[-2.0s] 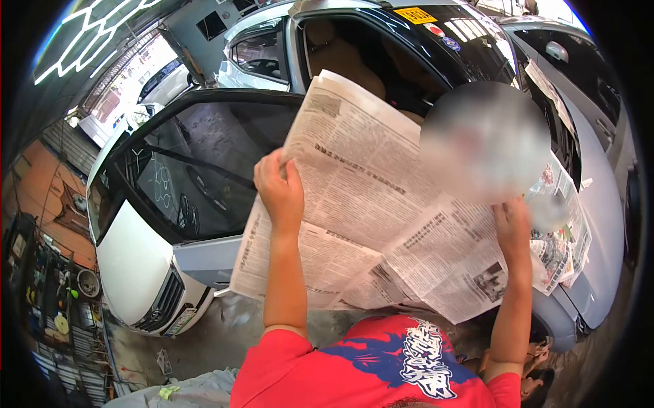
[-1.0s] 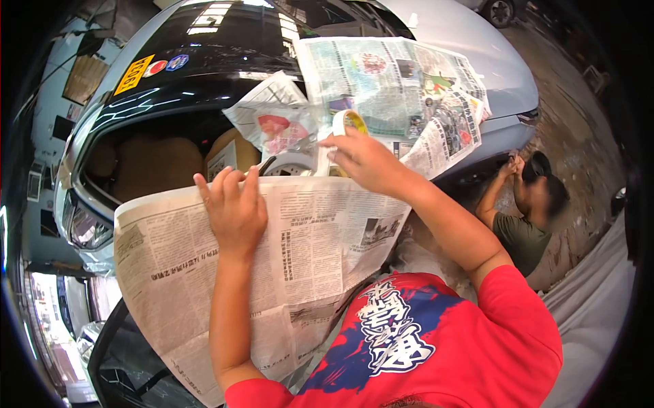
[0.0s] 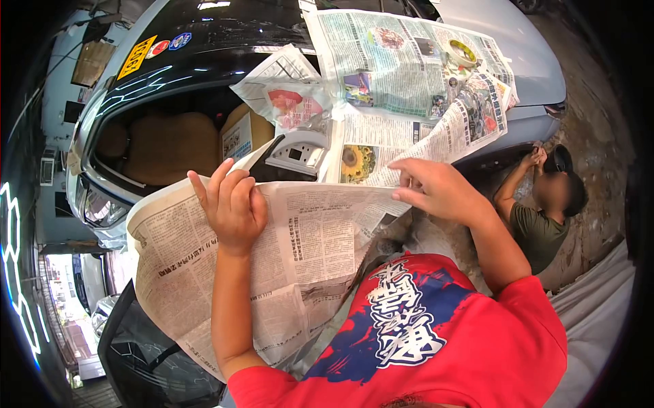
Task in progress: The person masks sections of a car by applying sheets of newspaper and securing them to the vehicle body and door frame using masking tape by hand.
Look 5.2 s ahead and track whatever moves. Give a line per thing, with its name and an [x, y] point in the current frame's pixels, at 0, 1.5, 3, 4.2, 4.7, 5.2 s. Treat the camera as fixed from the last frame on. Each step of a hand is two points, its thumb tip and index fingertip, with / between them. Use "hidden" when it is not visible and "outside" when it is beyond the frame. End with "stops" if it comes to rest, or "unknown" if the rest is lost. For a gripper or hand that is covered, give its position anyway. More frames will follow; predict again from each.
black-and-white newspaper sheet: [286, 260] [291, 245] [304, 255] [309, 250] [308, 247] [316, 239]
left hand: [249, 186]/[251, 182] [265, 180]/[279, 159] [276, 173]/[282, 153] [311, 186]/[311, 175] [315, 179]/[305, 168] [315, 175]/[307, 163]
right hand: [401, 194]/[397, 173] [336, 165]/[308, 162] [330, 161]/[295, 149] [325, 159]/[305, 149] [334, 144]/[332, 135] [375, 133]/[383, 140]

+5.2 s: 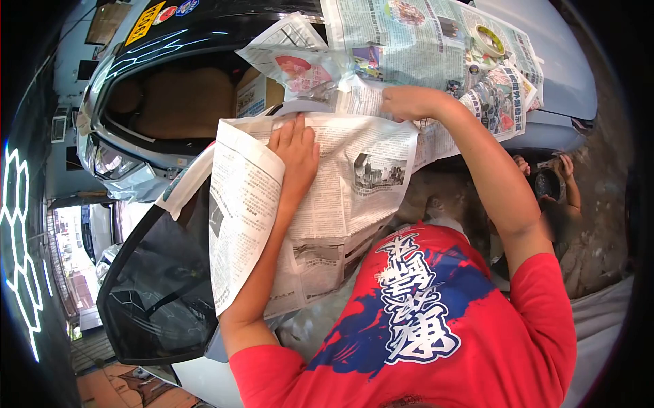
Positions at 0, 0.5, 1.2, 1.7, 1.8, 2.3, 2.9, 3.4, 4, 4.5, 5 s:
left hand: [315, 145]/[308, 133] [310, 143]/[307, 133] [297, 146]/[305, 129] [303, 146]/[310, 121] [300, 147]/[307, 123] [300, 144]/[308, 122] [304, 142]/[312, 121] [305, 143]/[315, 125] [315, 143]/[316, 128] [316, 140]/[318, 131] [315, 140]/[322, 126]
right hand: [384, 110]/[393, 117] [398, 122]/[393, 114] [376, 128]/[381, 108] [343, 141]/[332, 122] [332, 148]/[326, 129] [336, 133]/[338, 128] [337, 132]/[325, 121] [333, 130]/[324, 122] [341, 149]/[330, 133] [348, 139]/[339, 126] [352, 138]/[336, 125]

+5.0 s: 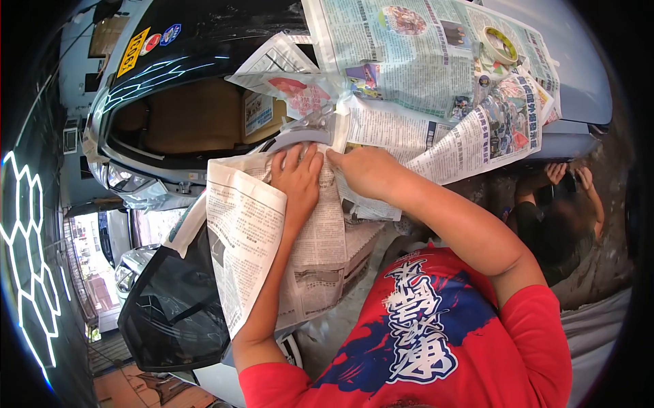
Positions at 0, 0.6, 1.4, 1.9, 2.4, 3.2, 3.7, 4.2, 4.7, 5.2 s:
black-and-white newspaper sheet: [305, 239] [307, 235] [304, 234] [307, 237] [309, 235] [314, 231] [316, 232] [323, 235] [304, 222] [314, 242]
left hand: [312, 171]/[318, 155] [312, 171]/[316, 159] [314, 171]/[320, 158] [317, 171]/[322, 151] [320, 168]/[316, 146] [322, 170]/[323, 149] [324, 171]/[324, 149] [330, 172]/[332, 155] [378, 191]/[376, 169] [307, 201]/[303, 180]
right hand: [350, 167]/[333, 152] [343, 172]/[334, 153] [342, 162]/[342, 152] [344, 161]/[345, 156] [346, 162]/[345, 156] [349, 161]/[335, 157] [350, 157]/[335, 154] [372, 157]/[363, 137] [393, 172]/[382, 169] [359, 257]/[360, 250]

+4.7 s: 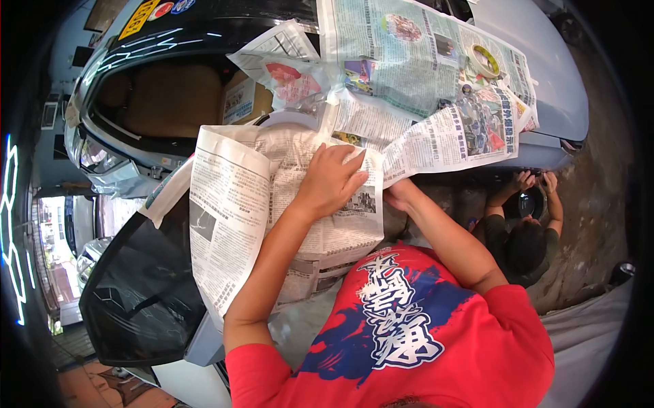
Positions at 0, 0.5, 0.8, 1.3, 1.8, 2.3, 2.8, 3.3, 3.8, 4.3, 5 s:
black-and-white newspaper sheet: [284, 204] [299, 218] [264, 221] [252, 224] [281, 219] [265, 218] [268, 218] [269, 220] [270, 219] [261, 227] [250, 220]
left hand: [363, 175]/[362, 155] [296, 177]/[295, 154] [239, 142]/[235, 110] [138, 166]/[78, 166] [246, 277]/[253, 261] [162, 251]/[170, 246] [172, 264]/[164, 240] [181, 264]/[173, 246] [180, 259]/[177, 251] [136, 215]/[133, 204] [130, 127]/[121, 117]
right hand: [374, 163]/[363, 161] [349, 229]/[348, 225] [289, 161]/[293, 133] [280, 157]/[281, 132] [275, 162]/[277, 126] [279, 162]/[275, 127] [278, 159]/[271, 131] [271, 158]/[264, 133] [267, 157]/[259, 136] [251, 171]/[252, 142] [243, 153]/[237, 124]

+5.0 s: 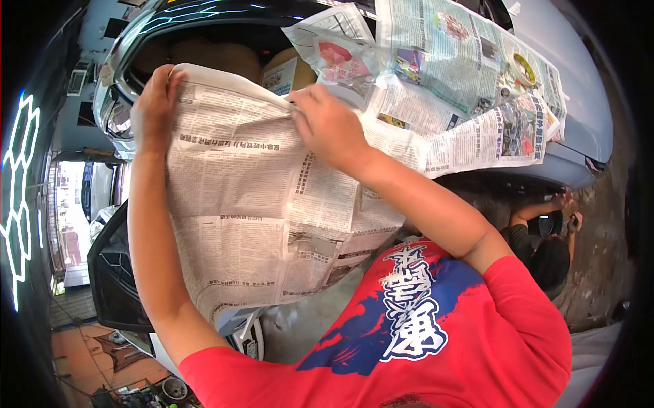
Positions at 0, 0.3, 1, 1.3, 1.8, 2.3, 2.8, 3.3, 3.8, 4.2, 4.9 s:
black-and-white newspaper sheet: [281, 194] [279, 190] [265, 206] [277, 209] [272, 219] stops
left hand: [180, 75]/[171, 65] [177, 75]/[162, 52] [156, 220]/[134, 214] [151, 228]/[128, 229] [352, 156]/[332, 131] [363, 123]/[331, 101] [355, 124]/[342, 105] [365, 239]/[367, 226] [324, 295]/[328, 288] [349, 309]/[350, 308] [297, 322]/[303, 321]
right hand: [295, 116]/[292, 87] [244, 91]/[247, 71] [228, 110]/[247, 113] [231, 112]/[244, 109] [398, 203]/[388, 192] [457, 207]/[448, 201] [436, 212]/[426, 207] [362, 259]/[352, 256] [302, 321]/[297, 317] [266, 330]/[263, 329] [208, 352]/[209, 352]

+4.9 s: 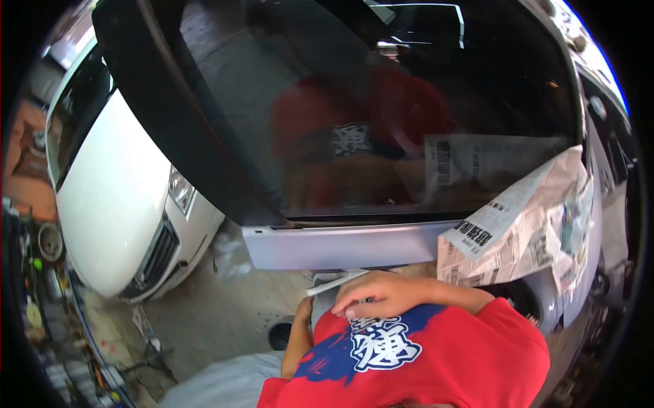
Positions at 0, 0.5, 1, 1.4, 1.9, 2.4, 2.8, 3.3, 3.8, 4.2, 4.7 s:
left hand: [315, 295]/[310, 295] [284, 290]/[283, 293] [309, 262]/[306, 268] [316, 270]/[318, 276] [324, 289]/[322, 280] [317, 289]/[316, 283] [321, 285]/[319, 285] [325, 289]/[323, 286] [326, 279]/[324, 278] [342, 279]/[338, 278] [343, 275]/[340, 274]
right hand: [352, 317]/[339, 314] [263, 309]/[258, 302] [319, 322]/[310, 313] [411, 315]/[402, 311] [407, 313]/[401, 309] [412, 310]/[405, 306] [425, 307]/[418, 301] [418, 317]/[414, 309] [417, 319]/[413, 312] [420, 318]/[416, 311] [423, 313]/[417, 306]

